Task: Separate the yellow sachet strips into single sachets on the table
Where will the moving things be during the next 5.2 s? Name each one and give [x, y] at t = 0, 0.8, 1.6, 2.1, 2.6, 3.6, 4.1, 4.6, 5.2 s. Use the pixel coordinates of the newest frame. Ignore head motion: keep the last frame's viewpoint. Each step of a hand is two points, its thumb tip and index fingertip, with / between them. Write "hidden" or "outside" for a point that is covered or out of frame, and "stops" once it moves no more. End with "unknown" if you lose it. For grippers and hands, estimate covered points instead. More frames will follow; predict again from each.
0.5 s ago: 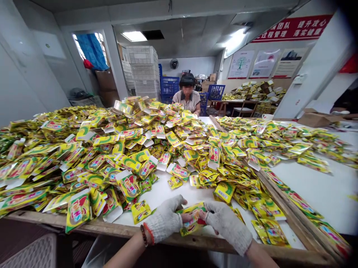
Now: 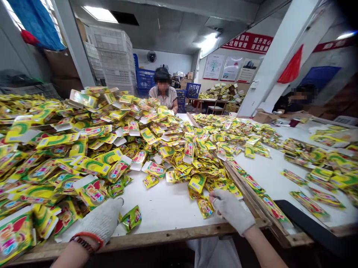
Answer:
yellow snack carton: [91, 191] [91, 191] [91, 191] [91, 191] [91, 191] [151, 206] [162, 216] [165, 215] [166, 214]
bunch of yellow sachets: [206, 206] [180, 211] [162, 209] [165, 210] [164, 207] [175, 198] [170, 204] [170, 201] hidden
left hand: [114, 212]/[122, 202] [147, 197]/[147, 189] [158, 208]/[154, 207] [159, 205]/[152, 211] [141, 200]/[137, 199] [148, 214]/[151, 195] [153, 220]/[165, 202] [155, 220]/[164, 202] [172, 215]/[169, 213]
right hand: [211, 197]/[211, 200] [180, 211]/[177, 207] [165, 208]/[167, 206] [165, 208]/[169, 209] [161, 205]/[162, 201] [176, 194]/[176, 192] [172, 206]/[168, 204] [173, 211]/[167, 202] [170, 208]/[173, 218]

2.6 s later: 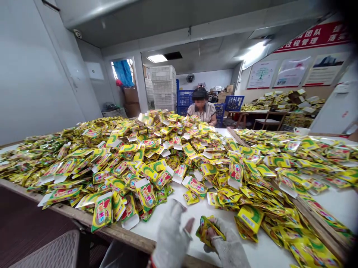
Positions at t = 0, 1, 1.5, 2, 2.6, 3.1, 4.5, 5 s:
yellow snack carton: [147, 194] [196, 225] [209, 241] [212, 242] [214, 241] [353, 177] hidden hidden
bunch of yellow sachets: [209, 232] [223, 226] [216, 230] [216, 227] hidden hidden hidden hidden
bunch of yellow sachets: hidden hidden hidden hidden hidden hidden [211, 229] [204, 208]
left hand: [187, 214]/[183, 212] [191, 232]/[194, 212] [198, 242]/[210, 225] [198, 243]/[208, 226] [222, 245]/[217, 241] [169, 192]/[176, 185] [198, 195]/[192, 199] [204, 198]/[201, 200]
right hand: [206, 227]/[205, 223] [225, 221]/[223, 218] [220, 234]/[214, 229] [221, 241]/[213, 227] [218, 236]/[220, 249] [281, 215]/[273, 211] [213, 233]/[213, 221] [208, 212]/[211, 204]

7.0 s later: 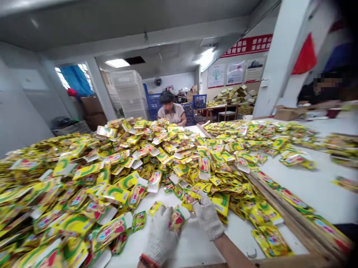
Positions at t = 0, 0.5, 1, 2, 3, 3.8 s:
yellow snack carton: [177, 219] [169, 217] [187, 224] [179, 223] [185, 225] hidden
bunch of yellow sachets: [191, 200] [184, 210] [196, 216] hidden hidden hidden
left hand: [177, 224]/[173, 210] [171, 227]/[170, 206] [178, 234]/[182, 209] [175, 219]/[170, 204] [176, 209]/[175, 206] [179, 215]/[180, 207]
right hand: [191, 196]/[189, 190] [188, 207]/[187, 208] [195, 215]/[196, 220] [186, 233]/[177, 227] [191, 223]/[200, 229] [208, 189]/[206, 187]

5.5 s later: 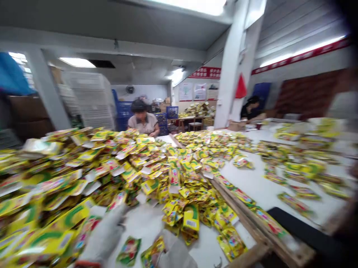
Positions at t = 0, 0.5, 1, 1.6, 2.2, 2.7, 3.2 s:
yellow snack carton: [116, 203] [126, 225] [138, 250] outside outside outside hidden
bunch of yellow sachets: hidden hidden hidden [167, 252] [167, 259] hidden hidden

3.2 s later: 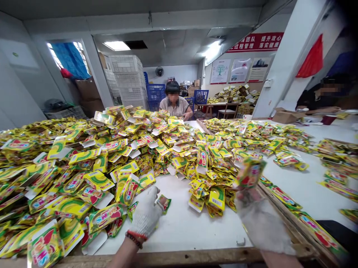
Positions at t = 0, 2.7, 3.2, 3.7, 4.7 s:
yellow snack carton: hidden hidden [183, 225] [188, 231] [283, 139]

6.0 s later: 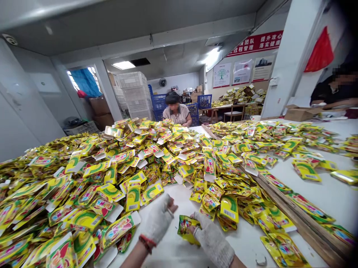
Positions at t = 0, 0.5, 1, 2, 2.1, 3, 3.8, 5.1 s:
yellow snack carton: [152, 193] [172, 209] [180, 242] [188, 234] [191, 239] [207, 225] hidden hidden
bunch of yellow and green sachets: [189, 229] [196, 219] [196, 225] [201, 228] [202, 232] hidden hidden hidden
left hand: [175, 205]/[172, 202] [172, 209]/[166, 193] [179, 256]/[180, 220] [186, 247]/[188, 225] [185, 251]/[191, 226] [203, 225]/[200, 219] [182, 204]/[177, 190] unknown
right hand: [190, 227]/[188, 221] [198, 212]/[195, 211] [194, 220]/[196, 217] [201, 227]/[198, 224] [203, 232]/[203, 235] [220, 218]/[222, 224] [195, 200]/[195, 188] unknown

